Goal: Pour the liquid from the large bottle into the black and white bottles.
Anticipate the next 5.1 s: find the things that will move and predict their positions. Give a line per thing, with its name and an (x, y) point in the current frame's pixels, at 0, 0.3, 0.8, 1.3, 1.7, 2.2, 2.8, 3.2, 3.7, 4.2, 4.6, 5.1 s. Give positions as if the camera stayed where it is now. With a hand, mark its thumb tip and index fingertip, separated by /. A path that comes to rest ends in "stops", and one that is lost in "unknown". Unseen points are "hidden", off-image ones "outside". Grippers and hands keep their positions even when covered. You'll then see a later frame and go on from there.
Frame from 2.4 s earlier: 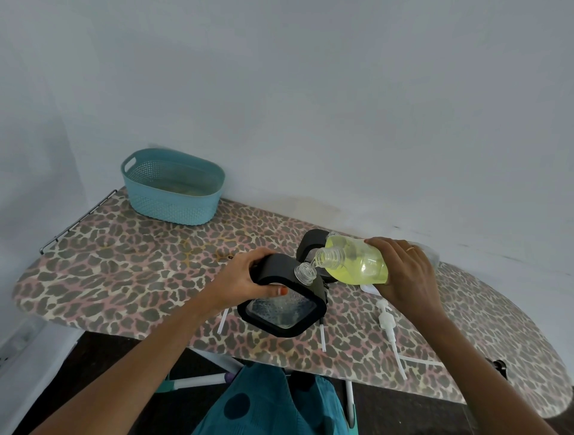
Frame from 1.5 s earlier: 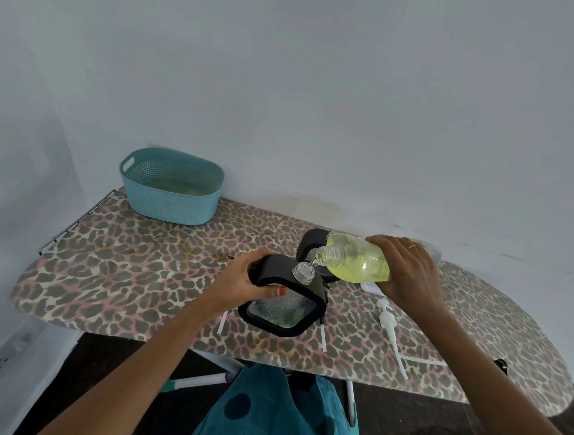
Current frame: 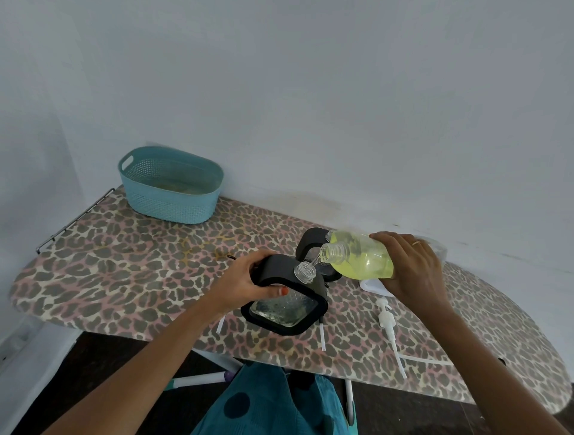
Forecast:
right hand: (375, 260)/(375, 236) (380, 258)/(374, 235) (379, 264)/(374, 237) (383, 261)/(376, 235) (383, 260)/(376, 235) (382, 264)/(377, 236) (381, 263)/(377, 235) (380, 265)/(378, 236) (385, 263)/(379, 236) (386, 262)/(379, 236) (381, 267)/(378, 239) (369, 280)/(374, 242)

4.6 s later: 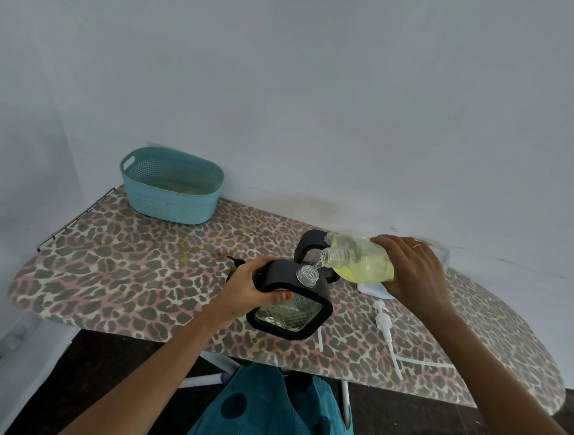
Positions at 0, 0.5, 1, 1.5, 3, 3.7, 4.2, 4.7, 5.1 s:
large clear plastic bottle: (377, 259) (373, 264) (370, 269) (377, 279) (382, 308) (383, 306) (385, 306) (391, 292) (374, 279)
black square dispenser bottle: (289, 300) (292, 302) (292, 302) (284, 275) (253, 230) stops
black square dispenser bottle: (314, 250) (314, 250) (314, 250) (314, 250) (314, 250) (328, 255) (335, 251) (306, 270) (291, 305)
left hand: (296, 296)/(289, 264) (293, 295)/(293, 265) (292, 295)/(291, 265) (286, 268)/(278, 242) (250, 232)/(243, 198) (326, 260)/(316, 221) (331, 256)/(322, 226) (300, 269)/(300, 236) (298, 304)/(298, 268)
right hand: (378, 269)/(376, 240) (366, 281)/(372, 244) (364, 285)/(370, 249) (356, 285)/(384, 266) (359, 310)/(392, 295) (362, 309)/(394, 297) (363, 308)/(394, 297) (369, 293)/(403, 278) (358, 298)/(380, 264)

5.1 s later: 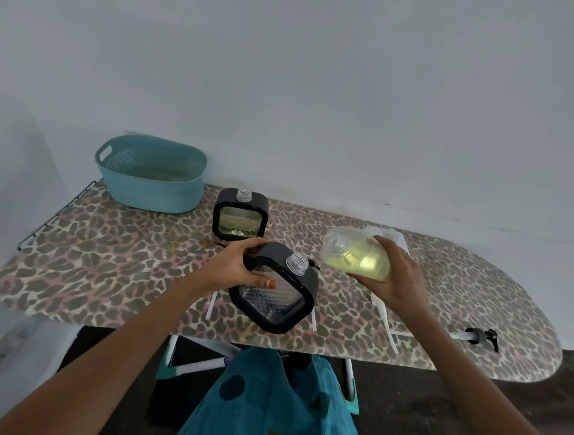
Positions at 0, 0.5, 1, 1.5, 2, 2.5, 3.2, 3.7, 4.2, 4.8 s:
large clear plastic bottle: (362, 256) (357, 255) (367, 255) (372, 254) (374, 253) (378, 251) (382, 248) (385, 246) (386, 243) (390, 243)
black square dispenser bottle: (274, 288) (274, 288) (282, 291) (285, 292) (286, 292) (287, 292) stops
left hand: (281, 286)/(283, 250) (278, 287)/(280, 255) (290, 286)/(290, 257) stops
right hand: (347, 276)/(368, 240) (346, 263)/(360, 237) (360, 261)/(367, 235) (364, 257)/(367, 234) (363, 254)/(370, 232) (363, 258)/(373, 230) (371, 249)/(377, 228) (371, 249)/(379, 226) (376, 242)/(381, 223) (377, 246)/(384, 222)

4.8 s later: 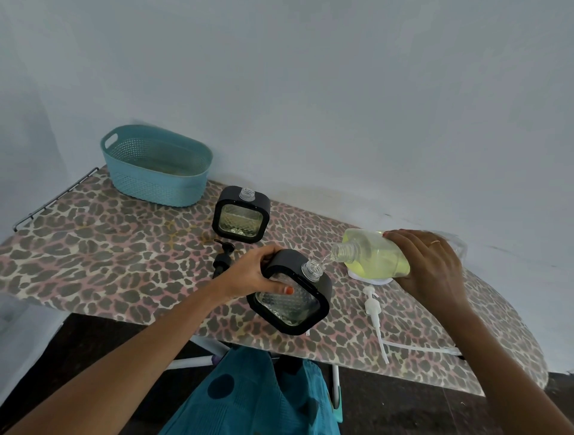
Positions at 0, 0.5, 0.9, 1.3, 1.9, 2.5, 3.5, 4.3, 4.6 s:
large clear plastic bottle: (392, 254) (394, 254) (394, 253) (395, 252) (398, 252) (401, 252) stops
left hand: (293, 291)/(294, 260) (291, 292)/(295, 260) (289, 292)/(293, 261) (294, 295)/(294, 261) (299, 291)/(296, 260) (299, 294)/(297, 263) stops
right hand: (379, 256)/(387, 233) (380, 256)/(389, 234) (386, 257)/(390, 233) (386, 256)/(391, 231) (393, 256)/(394, 231) (400, 256)/(397, 231) stops

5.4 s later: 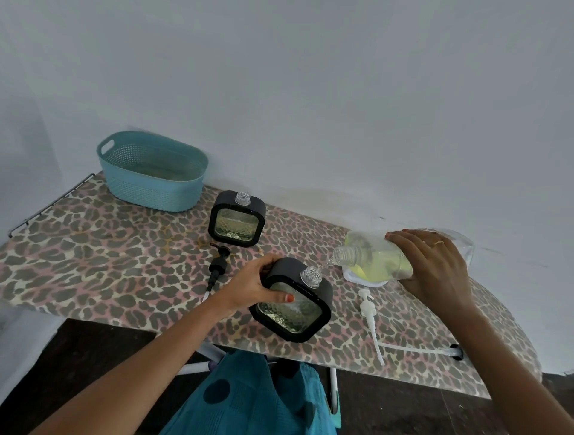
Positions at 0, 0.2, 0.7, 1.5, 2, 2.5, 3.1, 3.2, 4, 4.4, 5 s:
large clear plastic bottle: (396, 256) (391, 258) (380, 267) (385, 284) (377, 302) (385, 298) (380, 302) stops
black square dispenser bottle: (291, 300) (292, 300) (295, 301) (299, 276) (318, 238) (314, 238) (312, 240) stops
white square dispenser bottle: (365, 281) (365, 281) (365, 281) (365, 281) (365, 281) (365, 281) (365, 281) (365, 281) (381, 260) (402, 240) (342, 239)
left hand: (295, 300)/(295, 267) (297, 302)/(295, 268) (301, 299)/(298, 268) (298, 274)/(296, 246) (319, 237)/(313, 214) (314, 240)/(307, 216) (315, 242)/(299, 209) (321, 239)/(302, 195) (370, 262)/(362, 243) (388, 247)/(375, 219) (329, 244)/(316, 212)
right hand: (394, 265)/(390, 235) (386, 254)/(386, 236) (369, 268)/(374, 245) (356, 283)/(391, 266) (353, 303)/(389, 287) (364, 302)/(392, 285) (355, 303)/(387, 290) (353, 300)/(387, 291) (368, 300)/(384, 292) (356, 302)/(386, 292) (359, 303)/(386, 292)

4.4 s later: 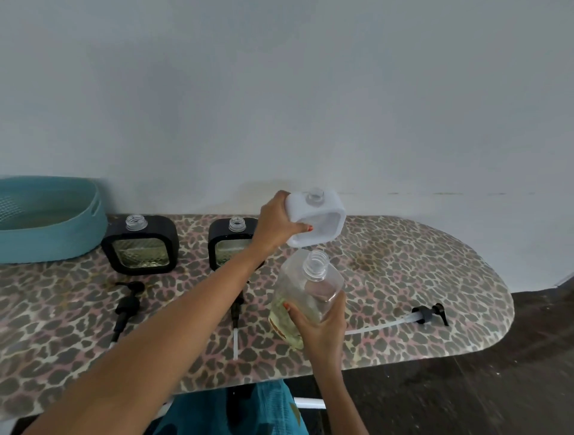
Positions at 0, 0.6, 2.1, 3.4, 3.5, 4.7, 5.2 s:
large clear plastic bottle: (306, 299) (307, 295) (256, 260) (275, 251) (276, 250) (284, 241) (287, 238)
white square dispenser bottle: (315, 218) (234, 236) (194, 307) (206, 309) stops
left hand: (311, 227)/(293, 200) (221, 250)/(199, 217) (171, 316)/(162, 279) (183, 317)/(174, 279) (183, 317)/(174, 280) (186, 314)/(176, 281) (187, 319)/(176, 282)
right hand: (276, 304)/(314, 280) (282, 304)/(319, 279) (243, 274)/(254, 237) (271, 257)/(259, 232) (277, 260)/(259, 231) (286, 252)/(262, 225) (289, 253)/(263, 222)

